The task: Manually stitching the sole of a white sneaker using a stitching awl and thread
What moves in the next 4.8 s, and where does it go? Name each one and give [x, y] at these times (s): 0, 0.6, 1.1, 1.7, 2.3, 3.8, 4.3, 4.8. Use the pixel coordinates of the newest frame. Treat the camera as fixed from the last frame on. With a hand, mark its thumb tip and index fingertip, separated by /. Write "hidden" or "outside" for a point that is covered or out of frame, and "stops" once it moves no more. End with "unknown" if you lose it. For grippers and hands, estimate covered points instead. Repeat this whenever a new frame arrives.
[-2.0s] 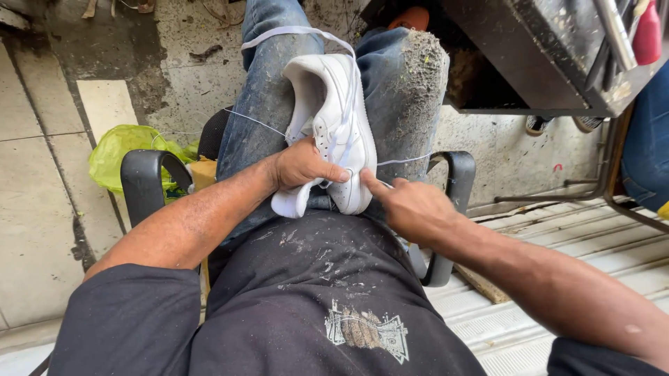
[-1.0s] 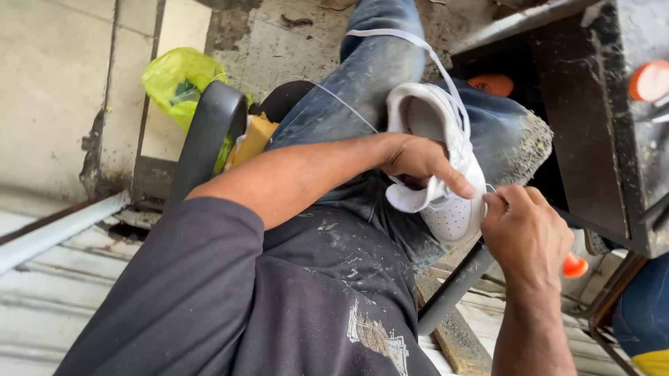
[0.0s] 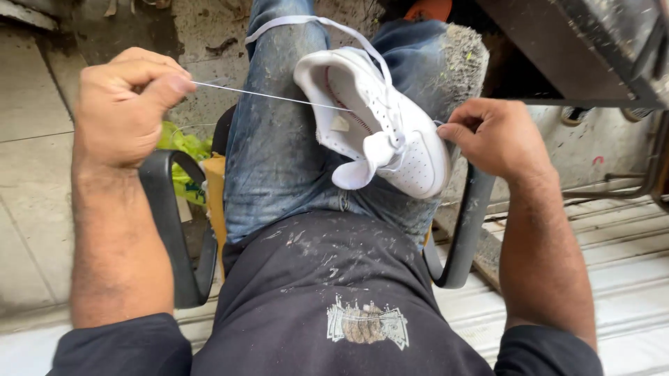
white sneaker: [376, 120] [383, 124] [385, 127] [359, 115] [356, 122] [368, 117] [370, 117] [365, 122]
orange-handled stitching awl: hidden hidden [534, 168] [505, 185] [525, 160] [477, 189] [471, 177] [475, 192]
white thread: [267, 96] [266, 115] [266, 115] [266, 115] [431, 137] [449, 135] [465, 139] [476, 196]
left hand: [210, 86]/[209, 92] [375, 181]/[365, 151] [383, 151]/[398, 141] [389, 131]/[344, 121] [369, 131]/[348, 109] [390, 132]/[367, 113] [389, 130]/[363, 99] [382, 130]/[371, 119]
right hand: [442, 130]/[448, 134] [440, 136]/[444, 139] [436, 140]/[441, 147] [432, 149]/[435, 153] [428, 161]/[449, 168] [470, 149]/[493, 129] [486, 137]/[512, 142] [504, 290]/[513, 263]

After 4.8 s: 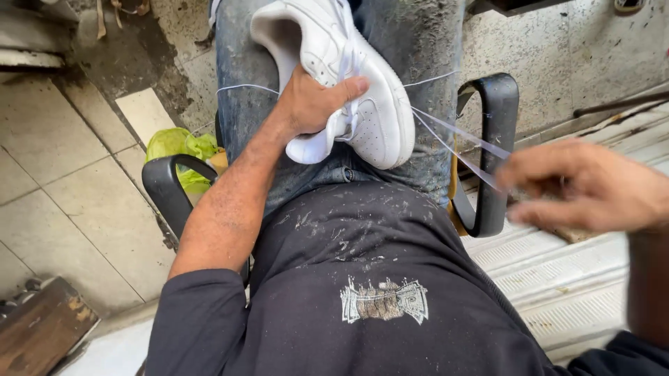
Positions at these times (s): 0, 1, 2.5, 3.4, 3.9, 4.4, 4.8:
white sneaker: [340, 78] [340, 105] [340, 105] [322, 51] [329, 48] [329, 48] [319, 10]
orange-handled stitching awl: [477, 131] [494, 170] hidden [376, 158] stops
white thread: [455, 141] [234, 118] [232, 132] [427, 46] stops
left hand: [361, 83]/[350, 73] [184, 129]/[182, 120] [51, 122]/[61, 136] [328, 101]/[331, 68] [293, 82]/[253, 81] [329, 65]/[317, 45] [365, 37]/[358, 45]
right hand: [522, 238]/[532, 205] [478, 138]/[483, 116] [390, 162]/[418, 130] [442, 166]/[434, 163] unknown

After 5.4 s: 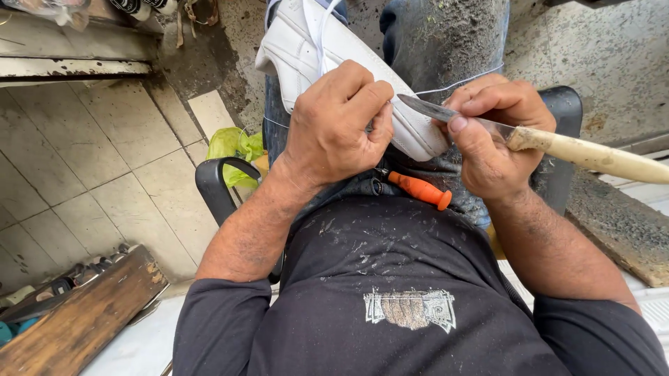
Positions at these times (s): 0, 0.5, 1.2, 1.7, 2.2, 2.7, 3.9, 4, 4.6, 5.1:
white sneaker: [345, 68] [358, 67] [347, 66] [356, 79] [356, 79] [319, 120] [373, 121] [374, 120] [361, 122] [359, 122]
orange-handled stitching awl: [412, 186] [412, 186] [412, 186] [412, 186] [412, 186] [412, 186] [483, 198] [485, 199] [505, 170] [447, 161]
white thread: [460, 82] [460, 82] [460, 82] [460, 82] [284, 133] [457, 110] stops
knife with cream handle: [533, 139] [522, 141] [528, 136] [625, 115] hidden hidden hidden hidden hidden hidden
left hand: [380, 98]/[382, 101] [374, 99]/[383, 108] [372, 101]/[379, 107] [354, 98]/[355, 107] [233, 94]/[232, 100] [331, 142]/[346, 104] [374, 140]/[388, 110] [375, 140]/[387, 113] [378, 150]/[395, 117] [385, 150]/[396, 131]
right hand: [458, 117]/[473, 110] [443, 117]/[457, 115] [449, 122]/[466, 119] [562, 131]/[572, 120] outside [458, 205]/[443, 207] [480, 210]/[471, 187] [478, 212]/[472, 186] [500, 168]/[470, 153] [461, 182]/[431, 151]

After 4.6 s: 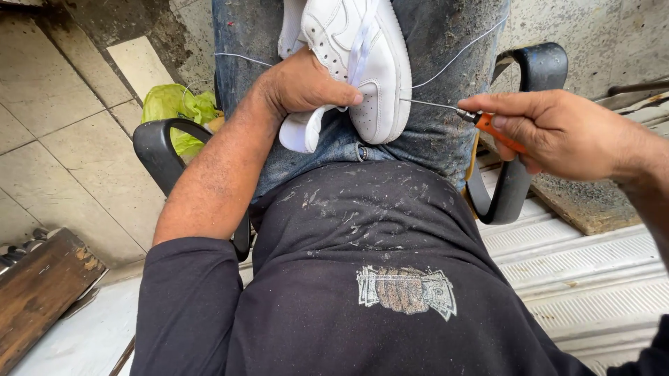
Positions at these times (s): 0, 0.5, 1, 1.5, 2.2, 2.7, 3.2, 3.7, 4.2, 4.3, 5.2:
white sneaker: [358, 57] [350, 60] [336, 65] [339, 35] [341, 45] [322, 40] [338, 11] outside outside outside outside
orange-handled stitching awl: [493, 125] [436, 115] hidden hidden hidden [492, 125] outside outside outside outside outside
white thread: [460, 52] [460, 52] [460, 52] [460, 52] [460, 52] [460, 52] [460, 52] [460, 52] outside [269, 1] [238, 32]
left hand: [360, 103]/[379, 64] [366, 103]/[377, 81] [360, 109]/[370, 81] [357, 109]/[358, 61] [362, 106]/[366, 67] [372, 105]/[369, 60] outside outside [281, 16]/[281, 23] [194, 21]/[202, 22] [391, 54]/[377, 57]
right hand: [493, 122]/[459, 107] [455, 138]/[419, 104] [427, 132]/[392, 104] [427, 134]/[384, 106] [420, 140]/[376, 108] [419, 118]/[405, 110] [455, 3]/[485, 12] [309, 114]/[362, 48] [438, 54]/[450, 34] [433, 63]/[433, 46] [472, 18]/[476, 4]

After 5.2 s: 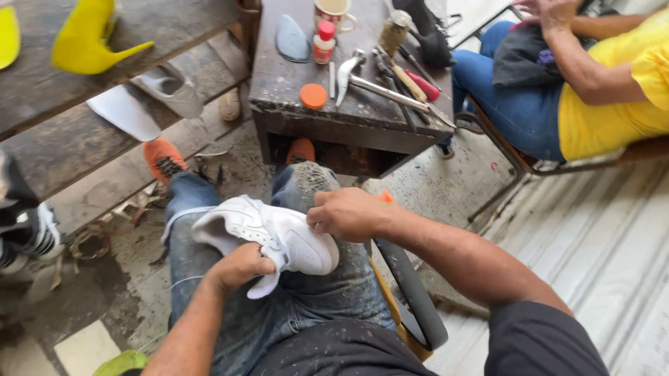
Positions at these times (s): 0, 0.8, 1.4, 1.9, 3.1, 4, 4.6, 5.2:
orange-handled stitching awl: [380, 198] [372, 215] [390, 247] [323, 305] [311, 302] [311, 302] [311, 302] [332, 310]
white thread: [186, 280] [186, 280] [322, 232] [331, 248] [357, 229] [173, 284] [171, 303] [321, 245]
left hand: [282, 259]/[277, 264] [298, 262]/[283, 247] [268, 228]/[255, 225] [271, 233]/[271, 235] [279, 234]/[279, 238] [114, 325]/[116, 338] [56, 325]/[59, 351] [275, 270]/[284, 259]
right hand: [312, 230]/[312, 224] [320, 227]/[321, 230] [341, 241]/[342, 247] [320, 335]/[318, 310] [393, 244]/[393, 238] [367, 190]/[376, 166] [299, 256]/[320, 238] [351, 321]/[337, 306]

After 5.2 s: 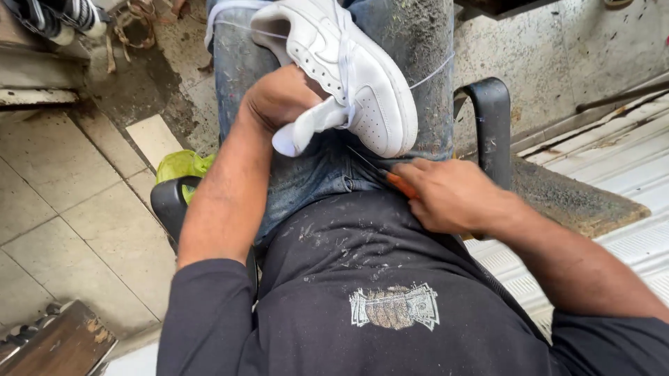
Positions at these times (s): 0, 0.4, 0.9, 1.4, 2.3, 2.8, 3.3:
white sneaker: [345, 73] [340, 103] [342, 111] [345, 113] [338, 113] [339, 118] [332, 99]
orange-handled stitching awl: [399, 183] [482, 185] [437, 182] [443, 166] [392, 153] hidden hidden
left hand: [341, 115]/[354, 104] [339, 142]/[344, 111] [333, 142]/[343, 122] [336, 147]/[351, 126] [348, 150]/[357, 128] [344, 153]/[351, 135] [345, 150]/[349, 115]
right hand: [413, 198]/[400, 176] [487, 209]/[474, 178] [437, 196]/[432, 171] [453, 167]/[432, 152] [417, 164]/[388, 146] [393, 174]/[364, 151] [393, 168]/[359, 148]

